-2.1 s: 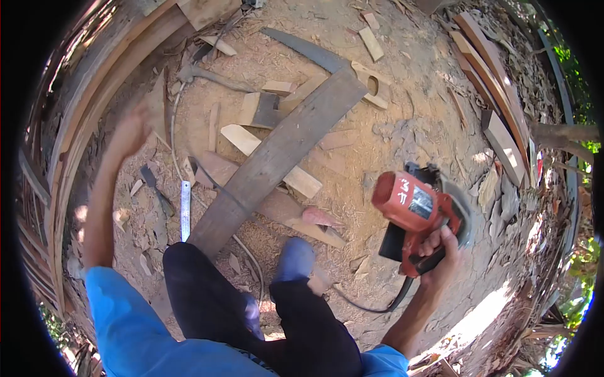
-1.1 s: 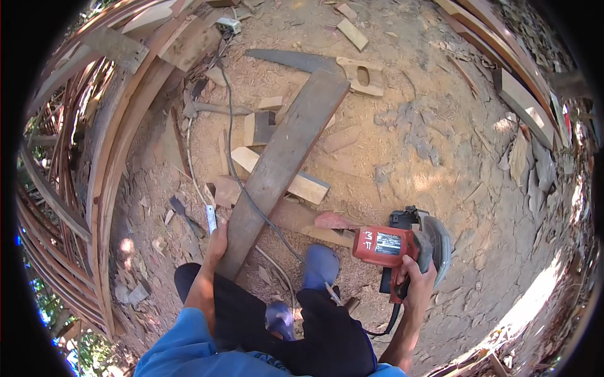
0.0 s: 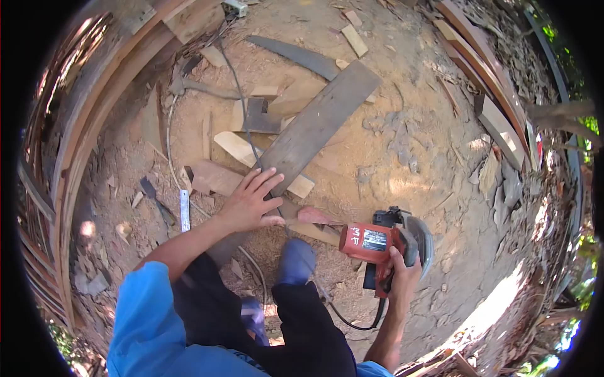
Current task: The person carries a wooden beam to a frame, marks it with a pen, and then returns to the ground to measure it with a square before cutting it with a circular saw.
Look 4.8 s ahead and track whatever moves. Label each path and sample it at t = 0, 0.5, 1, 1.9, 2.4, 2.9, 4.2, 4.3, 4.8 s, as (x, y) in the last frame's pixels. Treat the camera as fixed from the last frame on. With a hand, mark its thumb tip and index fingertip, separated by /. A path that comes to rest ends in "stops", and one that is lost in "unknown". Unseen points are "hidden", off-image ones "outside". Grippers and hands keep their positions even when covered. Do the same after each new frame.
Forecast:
red circular saw: (387, 245) (360, 198) (323, 179) (314, 174) (313, 170) (301, 171) (310, 169) stops
black power cord: (257, 160) (206, 166) (205, 158) stops
left hand: (279, 223)/(278, 202) (226, 200)/(217, 195) (244, 178)/(243, 176) (247, 174)/(264, 172) (250, 182)/(270, 185) (248, 163)/(256, 182) (285, 205)/(266, 151) (284, 203)/(265, 150) (278, 207)/(261, 155)
right hand: (396, 248)/(400, 247) (388, 231)/(388, 213) (352, 207)/(354, 187) (339, 196)/(342, 180) (336, 198)/(342, 186) (337, 191)/(330, 206) (333, 194)/(331, 182) (330, 192)/(331, 180) (328, 197)/(330, 190)

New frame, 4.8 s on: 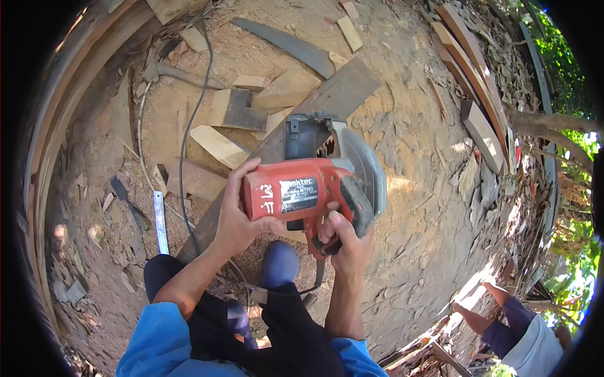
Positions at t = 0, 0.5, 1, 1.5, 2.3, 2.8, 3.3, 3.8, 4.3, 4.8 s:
red circular saw: (314, 188) (310, 189) (312, 191) (312, 190) (312, 190) (311, 187) (311, 183) (311, 178) (310, 172) (310, 162)
left hand: (281, 231)/(253, 163) (279, 232)/(253, 165) (280, 233)/(254, 168) (282, 235)/(251, 167) (280, 231)/(254, 166) (280, 226)/(250, 161) (281, 223)/(251, 157) (281, 219)/(251, 152) (279, 211)/(252, 146) (279, 200)/(252, 135)
right hand: (333, 216)/(332, 207) (332, 215)/(331, 208) (332, 218)/(331, 210) (334, 217)/(331, 218) (333, 216)/(331, 219) (332, 213)/(331, 214) (332, 209)/(330, 212) (331, 205)/(330, 205) (331, 198)/(329, 201) (332, 187)/(330, 187)

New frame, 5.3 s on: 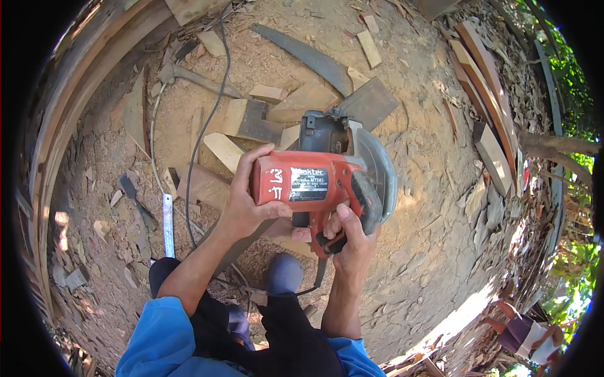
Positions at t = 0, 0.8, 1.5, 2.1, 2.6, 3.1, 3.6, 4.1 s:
red circular saw: (325, 181) (324, 167) (325, 156) (325, 146) (325, 138) (326, 130) (326, 124) (326, 116)
left hand: (294, 216)/(268, 147) (294, 200)/(269, 134) (295, 188)/(270, 124) (296, 177)/(271, 117) (297, 166)/(272, 108) (297, 156)/(273, 102) (298, 148)/(273, 95) (300, 136)/(274, 87)
right hand: (344, 207)/(341, 209) (345, 193)/(342, 196) (345, 181)/(344, 184) (347, 170)/(346, 174) (348, 161)/(348, 166) (348, 155)/(348, 158) (349, 146)/(349, 148) (349, 135)/(348, 134)

